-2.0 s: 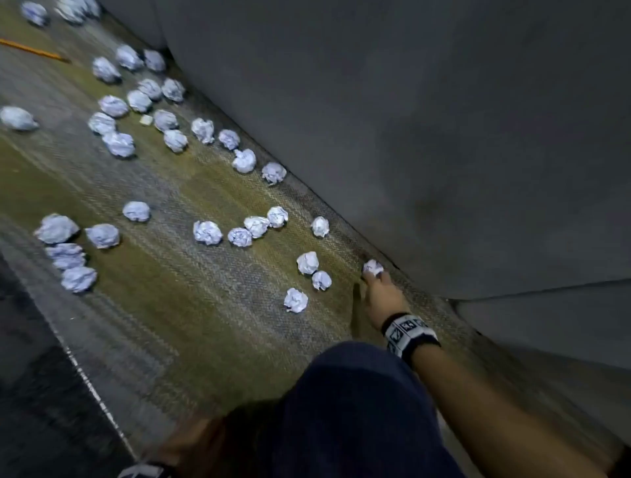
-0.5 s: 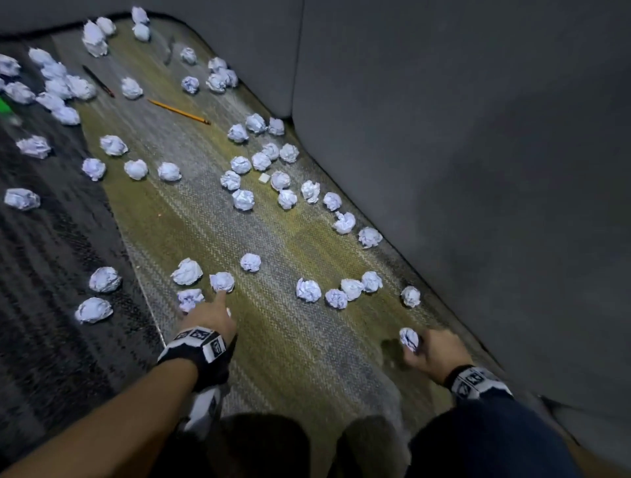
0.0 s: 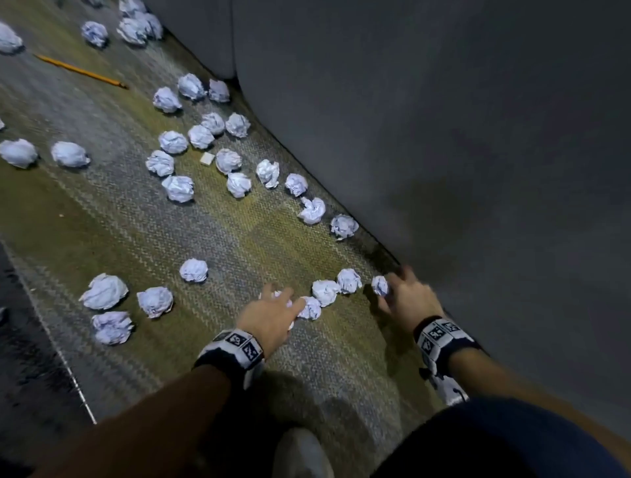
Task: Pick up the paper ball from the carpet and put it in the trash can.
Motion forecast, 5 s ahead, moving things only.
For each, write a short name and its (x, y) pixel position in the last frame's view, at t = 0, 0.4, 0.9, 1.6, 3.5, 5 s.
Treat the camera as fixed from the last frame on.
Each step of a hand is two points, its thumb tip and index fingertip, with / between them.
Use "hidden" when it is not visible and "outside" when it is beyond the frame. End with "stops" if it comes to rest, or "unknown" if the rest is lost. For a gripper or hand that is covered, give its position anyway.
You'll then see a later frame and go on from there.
crumpled paper ball: (380, 286) (371, 292) (327, 233) hidden hidden hidden
crumpled paper ball: (349, 281) (349, 281) (305, 254) (216, 168) hidden outside
crumpled paper ball: (279, 298) (232, 282) (165, 272) outside hidden hidden
left hand: (283, 328)/(295, 302) (240, 289)/(237, 263) (171, 283)/(170, 262) outside unknown
right hand: (379, 298)/(390, 292) (380, 302)/(378, 296) (320, 258)/(315, 252) (227, 188)/(220, 169) unknown

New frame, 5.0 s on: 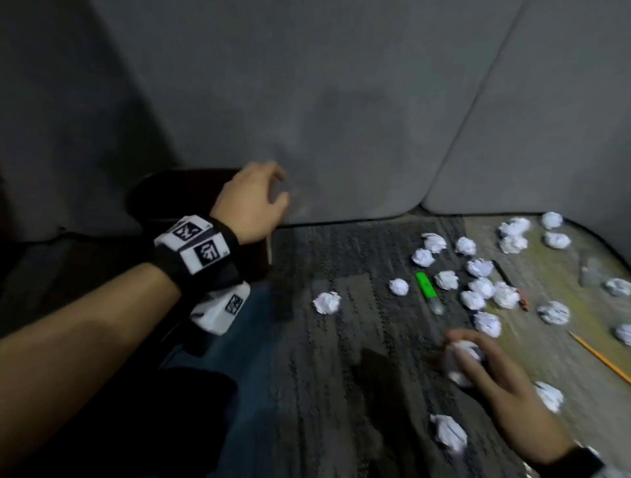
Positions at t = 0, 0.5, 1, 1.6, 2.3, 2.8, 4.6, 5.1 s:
crumpled paper ball: (461, 361) (420, 319) hidden hidden hidden hidden hidden hidden
crumpled paper ball: (450, 433) (450, 433) (450, 433) (439, 418) hidden hidden hidden hidden
crumpled paper ball: (326, 303) (326, 303) (326, 303) (335, 359) (453, 404) hidden hidden hidden
left hand: (288, 197)/(281, 182) (419, 335)/(425, 303) (265, 191)/(261, 176) (333, 355)/(342, 357) (453, 421)/(471, 426) outside unknown

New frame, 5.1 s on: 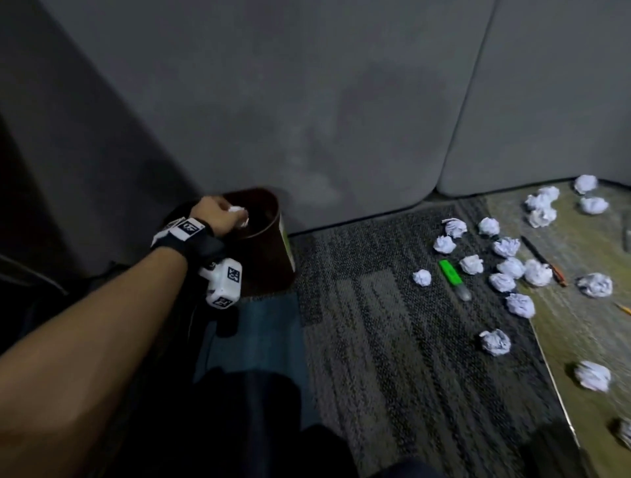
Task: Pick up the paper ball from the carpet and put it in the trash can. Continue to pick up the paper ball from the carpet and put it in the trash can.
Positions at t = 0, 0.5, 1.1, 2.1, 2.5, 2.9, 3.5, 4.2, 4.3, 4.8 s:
crumpled paper ball: hidden hidden (492, 340) (287, 181) (255, 189) hidden hidden hidden hidden hidden
crumpled paper ball: (520, 305) (520, 305) (520, 305) (520, 305) (520, 305) (520, 305) (520, 305) (520, 305) (518, 300) (521, 388)

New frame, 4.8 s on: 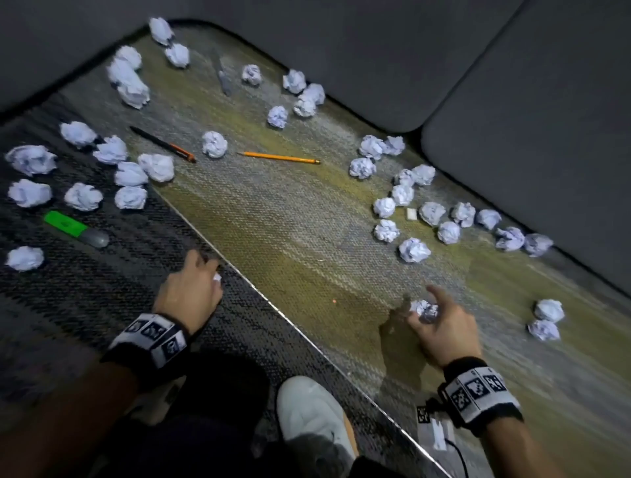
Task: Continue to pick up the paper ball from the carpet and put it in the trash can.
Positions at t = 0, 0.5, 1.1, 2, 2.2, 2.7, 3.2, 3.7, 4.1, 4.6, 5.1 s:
crumpled paper ball: (543, 330) (543, 330) (543, 330) (533, 317) (524, 321) (500, 309) (506, 329) (502, 319) (503, 292) (202, 174) outside
crumpled paper ball: (441, 320) (441, 320) (441, 320) (407, 309) (410, 308) (425, 249) (387, 242) hidden hidden hidden hidden
crumpled paper ball: (424, 309) (463, 406) (444, 372) hidden hidden hidden hidden hidden hidden hidden hidden
crumpled paper ball: (216, 278) (265, 292) hidden hidden hidden hidden hidden hidden hidden hidden hidden
crumpled paper ball: (414, 250) (414, 250) (414, 250) (414, 250) (414, 250) (414, 250) (414, 250) (425, 259) (429, 240) outside hidden
left hand: (217, 284)/(213, 272) (273, 312)/(270, 295) (425, 335)/(464, 305) (404, 321)/(416, 306) (407, 321)/(416, 306) (444, 267)/(441, 247) (387, 265)/(391, 239) (422, 266)/(429, 247) (437, 255)/(433, 239) outside unknown
right hand: (407, 312)/(424, 286) (440, 400)/(454, 382) (425, 383)/(426, 360) (530, 318)/(534, 319) (523, 318)/(527, 317) (497, 311)/(502, 296) (504, 335)/(502, 322) (497, 322)/(497, 309) (496, 296)/(498, 282) (187, 212)/(150, 188) outside

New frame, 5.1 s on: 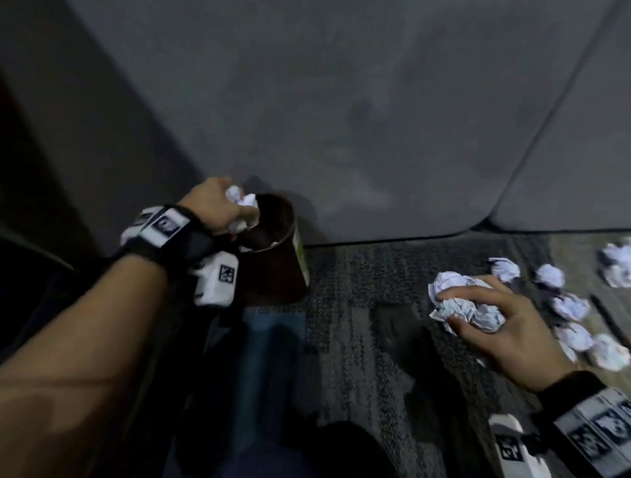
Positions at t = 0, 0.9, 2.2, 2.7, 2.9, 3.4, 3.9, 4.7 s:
crumpled paper ball: (463, 304) (394, 271) (233, 211) hidden hidden hidden hidden hidden
crumpled paper ball: (504, 269) (504, 269) (504, 269) (504, 269) (504, 269) (504, 269) (504, 269) (516, 273)
left hand: (259, 213)/(242, 219) (391, 233)/(448, 263) (257, 176)/(236, 192) (320, 193)/(313, 191) (456, 345)/(452, 336) (469, 327)/(470, 317) (516, 339)/(520, 319) (512, 284)/(521, 265)
right hand: (445, 327)/(440, 307) (385, 311)/(366, 280) (574, 296)/(576, 258) (616, 399)/(595, 370) outside outside (597, 372)/(596, 353) (574, 334)/(588, 323)

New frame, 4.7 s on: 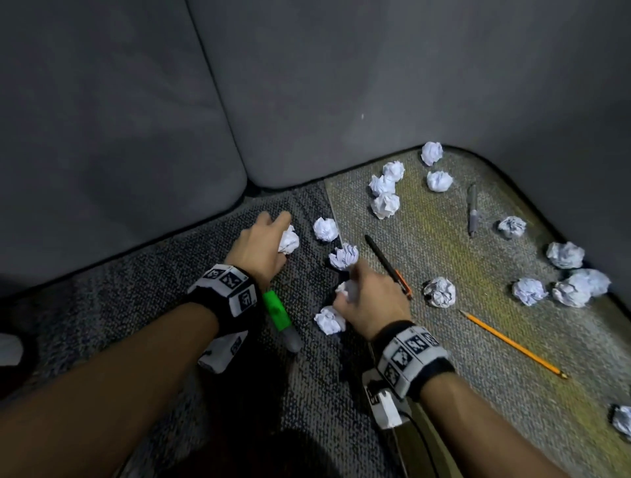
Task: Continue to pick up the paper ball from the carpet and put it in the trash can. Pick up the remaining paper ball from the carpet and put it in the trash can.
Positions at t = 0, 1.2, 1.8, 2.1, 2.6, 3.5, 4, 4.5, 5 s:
crumpled paper ball: hidden (127, 354) outside outside hidden hidden hidden hidden hidden
crumpled paper ball: (288, 239) (121, 323) outside hidden hidden hidden hidden hidden hidden
crumpled paper ball: (344, 256) (340, 295) (157, 331) outside outside hidden hidden hidden hidden
left hand: (280, 257)/(282, 233) (112, 384)/(116, 356) outside outside outside outside outside outside outside
right hand: (341, 293)/(353, 273) (320, 339)/(321, 312) (119, 373)/(118, 339) outside outside (18, 426)/(43, 393) outside outside outside

